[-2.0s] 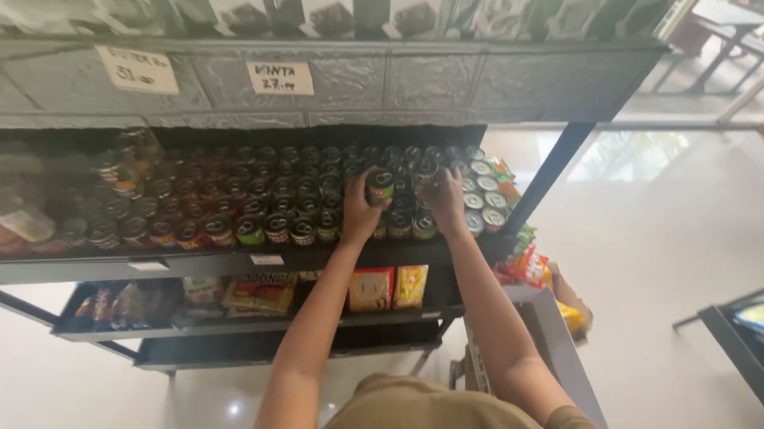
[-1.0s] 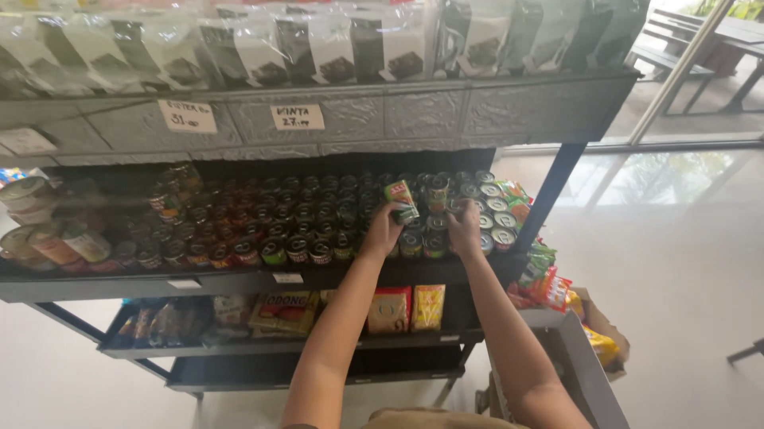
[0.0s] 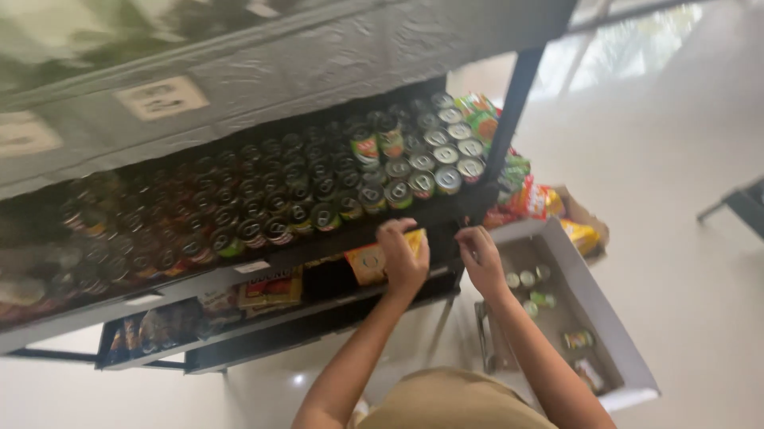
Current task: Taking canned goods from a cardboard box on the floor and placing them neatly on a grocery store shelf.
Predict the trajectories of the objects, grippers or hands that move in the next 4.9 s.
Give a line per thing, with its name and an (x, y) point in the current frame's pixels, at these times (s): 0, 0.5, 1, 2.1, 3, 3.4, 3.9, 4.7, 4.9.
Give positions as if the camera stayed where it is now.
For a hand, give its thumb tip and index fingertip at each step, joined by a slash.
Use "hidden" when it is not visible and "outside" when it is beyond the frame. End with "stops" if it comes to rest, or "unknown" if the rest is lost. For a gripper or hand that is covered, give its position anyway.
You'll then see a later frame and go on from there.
dark Young's Town sardine can: hidden (588, 379) (591, 390) (535, 312) (323, 284) (296, 286) (291, 284) (270, 230) (259, 198)
left hand: (423, 237)/(411, 221) (499, 367)/(511, 350) (550, 369)/(556, 363) (537, 337)/(522, 316) (341, 297)/(314, 277) (313, 301)/(285, 277) (309, 300)/(283, 276) (278, 276)/(249, 259) (273, 260)/(267, 251)
right hand: (463, 246)/(460, 237) (544, 384)/(541, 376) (578, 403)/(585, 387) (547, 308)/(549, 296) (328, 293)/(331, 262) (294, 301)/(303, 263) (289, 299)/(298, 261) (270, 249)/(282, 216) (259, 208)/(272, 174)

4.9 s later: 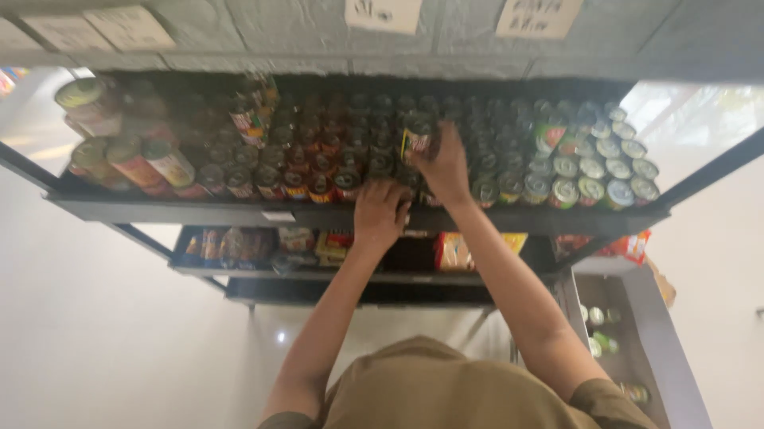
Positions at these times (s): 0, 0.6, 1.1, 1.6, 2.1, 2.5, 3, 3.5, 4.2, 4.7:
left hand: (406, 204)/(404, 193) (405, 195)/(403, 188) (407, 193)/(404, 183) (406, 196)/(404, 183) (401, 177)/(392, 146) (398, 172)/(394, 143) (494, 284)/(500, 270) (612, 387)/(634, 380) (651, 333)/(657, 321) (517, 285)/(519, 275)
right hand: (412, 148)/(437, 119) (402, 153)/(432, 126) (397, 152)/(426, 129) (397, 156)/(432, 124) (407, 163)/(426, 138) (412, 159)/(426, 138) (505, 279)/(508, 263) (652, 421)/(651, 407) (666, 322)/(662, 314) (561, 289)/(557, 282)

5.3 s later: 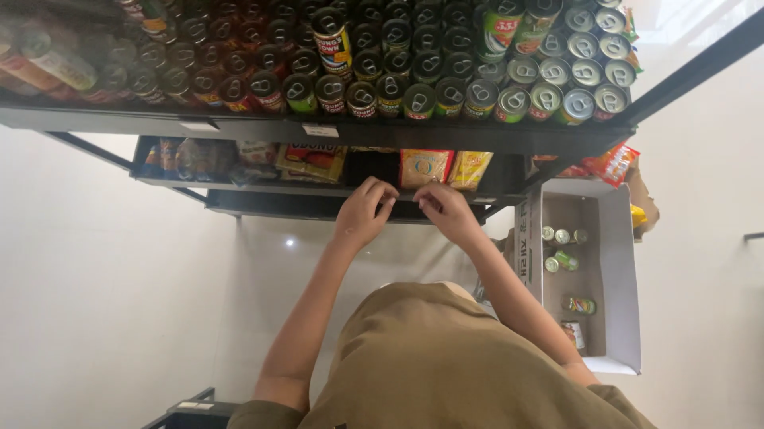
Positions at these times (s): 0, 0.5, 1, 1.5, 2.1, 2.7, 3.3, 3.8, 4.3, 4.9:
green and orange label sardine can: (536, 24) (536, 24) (536, 24) (536, 24) (532, 10) (410, 23) (395, 42) (391, 39) (387, 37) (386, 34)
left hand: (393, 201)/(392, 196) (428, 240)/(427, 234) (472, 238)/(470, 231) (514, 112)/(510, 92) (471, 116)/(465, 95) (400, 111)/(397, 84) (391, 118)/(393, 91) (389, 120)/(390, 92) (384, 114)/(389, 88) (375, 92)/(359, 67)
right hand: (421, 204)/(419, 200) (463, 237)/(460, 233) (502, 236)/(497, 225) (563, 81)/(566, 50) (519, 30)/outside (398, 46)/(429, 19) (382, 61)/(414, 20) (380, 62)/(406, 18) stops

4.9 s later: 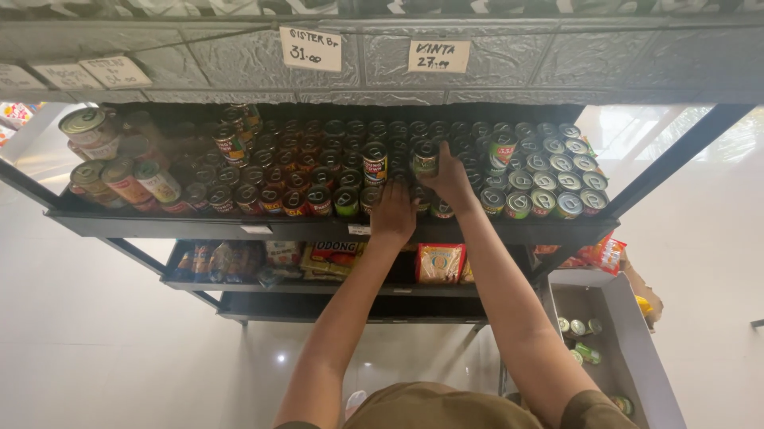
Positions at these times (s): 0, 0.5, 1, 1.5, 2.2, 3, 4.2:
green 555 sardine can with red logo: (503, 148) (503, 148) (501, 153) (513, 157) (571, 169) (576, 174) (560, 191)
left hand: (417, 200)/(403, 182) (417, 202)/(404, 179) (446, 202)/(434, 175) (516, 232)/(520, 207) (534, 219)/(518, 187) (534, 222)/(530, 202) (531, 294)/(539, 280)
right hand: (419, 177)/(437, 146) (420, 180)/(440, 144) (484, 180)/(495, 157) (516, 170)/(529, 145) (575, 179)/(600, 162) (582, 184)/(606, 165) (564, 283)/(568, 270)

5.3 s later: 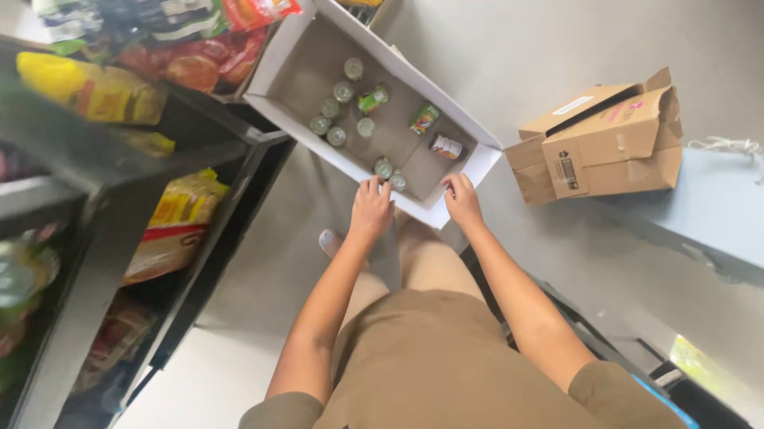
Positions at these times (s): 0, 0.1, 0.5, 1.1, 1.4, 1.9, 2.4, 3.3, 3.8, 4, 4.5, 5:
bright green sardine can: (424, 119) (424, 119) (435, 158) (449, 153) (425, 161) (285, 224) outside outside outside outside stops
light green sardine can: (372, 99) (372, 99) (386, 124) (411, 132) (365, 193) (214, 300) (109, 277) (97, 225) (82, 265) (13, 313) outside outside
left hand: (392, 204)/(390, 185) (399, 177)/(398, 158) (394, 145)/(393, 117) (418, 137)/(410, 126) (359, 192)/(363, 177) (224, 331)/(179, 317) (115, 345)/(16, 340) (104, 288)/(21, 277) (79, 338)/outside (46, 355)/outside outside outside
right hand: (452, 188)/(446, 182) (451, 176)/(446, 165) (437, 164)/(436, 148) (445, 168)/(443, 160) (424, 178)/(415, 146) (274, 265)/(268, 223) outside outside outside outside outside outside

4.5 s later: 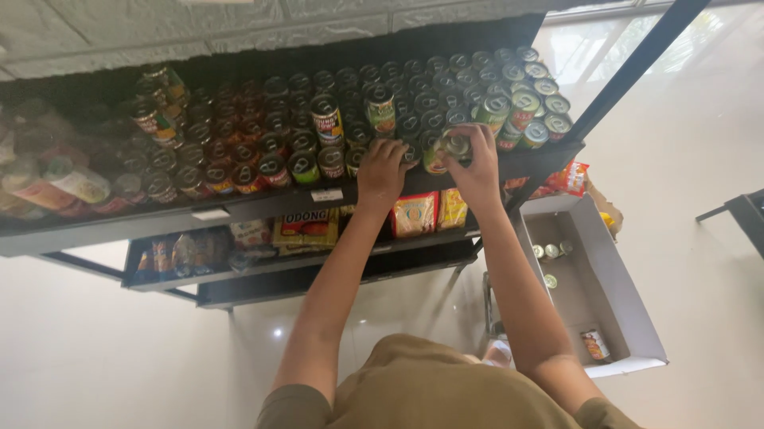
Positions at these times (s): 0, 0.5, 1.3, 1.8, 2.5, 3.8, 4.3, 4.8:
light green sardine can: (446, 151) (415, 128) (402, 135) (402, 136) (419, 137) stops
dark Young's Town sardine can: (550, 281) (550, 281) (550, 281) (550, 281) (550, 281) (537, 280) (598, 285) (513, 292)
left hand: (409, 164)/(404, 147) (409, 163)/(393, 142) (409, 163)/(383, 143) (406, 165)/(384, 144) (466, 235)/(463, 212) (536, 302)/(548, 292) (593, 279)/(584, 256) (506, 291)/(502, 286)
right hand: (442, 154)/(454, 134) (418, 132)/(418, 108) (400, 151)/(398, 116) (398, 152)/(398, 115) (477, 225)/(488, 205) (640, 357)/(639, 346) (649, 313)/(649, 304) (531, 283)/(519, 281)

